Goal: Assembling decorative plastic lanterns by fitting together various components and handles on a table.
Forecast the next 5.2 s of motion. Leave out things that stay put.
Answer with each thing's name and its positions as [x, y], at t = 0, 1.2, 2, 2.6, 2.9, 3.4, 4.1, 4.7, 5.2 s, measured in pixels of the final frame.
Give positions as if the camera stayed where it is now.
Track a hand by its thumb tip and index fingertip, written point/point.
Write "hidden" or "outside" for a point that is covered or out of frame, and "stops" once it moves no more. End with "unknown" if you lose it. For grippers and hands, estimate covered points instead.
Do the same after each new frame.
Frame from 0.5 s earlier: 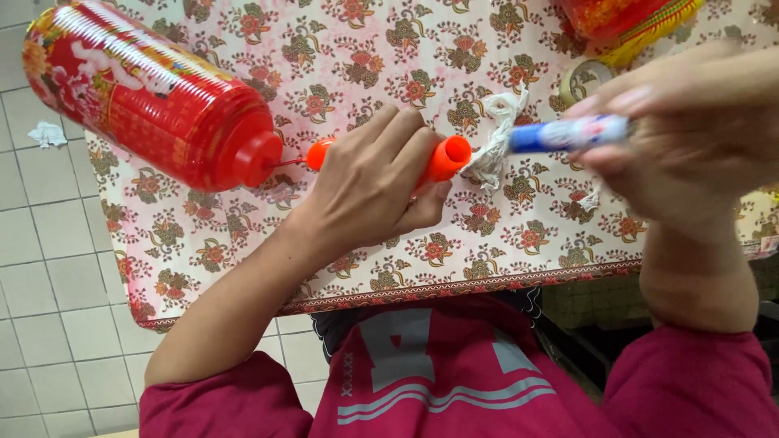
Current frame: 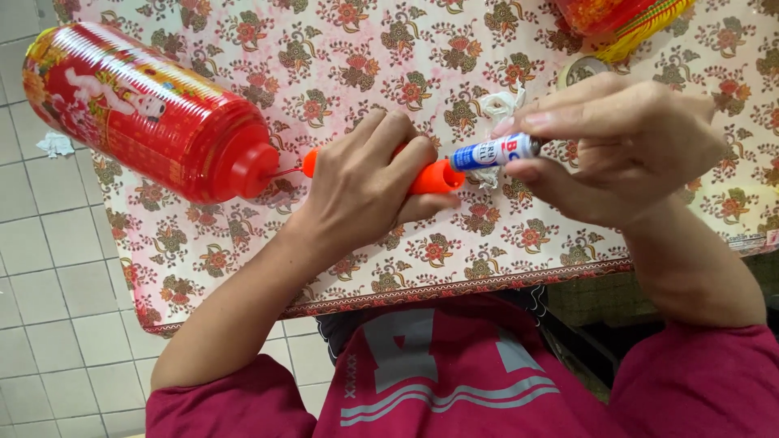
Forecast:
blue and white AA battery: [493, 152] [429, 89] hidden hidden hidden hidden hidden hidden hidden
orange handle tube: [426, 178] [433, 122] [484, 89] [481, 128] [484, 129] [506, 134] [495, 130] [501, 93] [500, 102]
orange handle top piece with cord: [316, 162] [355, 144] [385, 126] [398, 142] [389, 133] [391, 149] [386, 146] [372, 134] [369, 136]
left hand: [457, 204]/[417, 164] [418, 156]/[413, 107] [420, 137]/[401, 93] [412, 138]/[412, 119] [415, 142]/[409, 108] [431, 153]/[428, 126] [428, 147]/[420, 115] [412, 137]/[397, 102] [407, 135]/[402, 104]
right hand: [505, 163]/[544, 123] [426, 159]/[446, 111] [491, 79]/[466, 78] [491, 133]/[463, 98] [458, 163]/[474, 110] [495, 88]/[488, 95] [502, 79]/[485, 98] [543, 60]/[549, 52] [526, 88]/[542, 59]

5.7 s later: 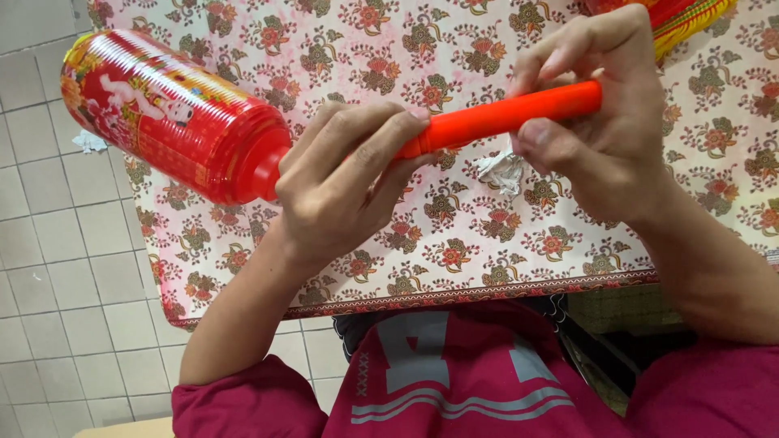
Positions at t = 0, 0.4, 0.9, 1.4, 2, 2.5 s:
orange handle tube: [515, 114] [520, 117] [521, 123] [523, 118] [513, 121] [484, 136]
left hand: [423, 146]/[418, 117] [434, 155]/[423, 125] [440, 164]/[427, 125] [443, 161]/[424, 120] [428, 155]/[423, 116] [438, 160]/[429, 122]
right hand: [533, 120]/[563, 69] [557, 87]/[558, 63] [551, 85]/[544, 70] [549, 79]/[570, 63] [513, 108]/[506, 97] [465, 153]/[474, 117]

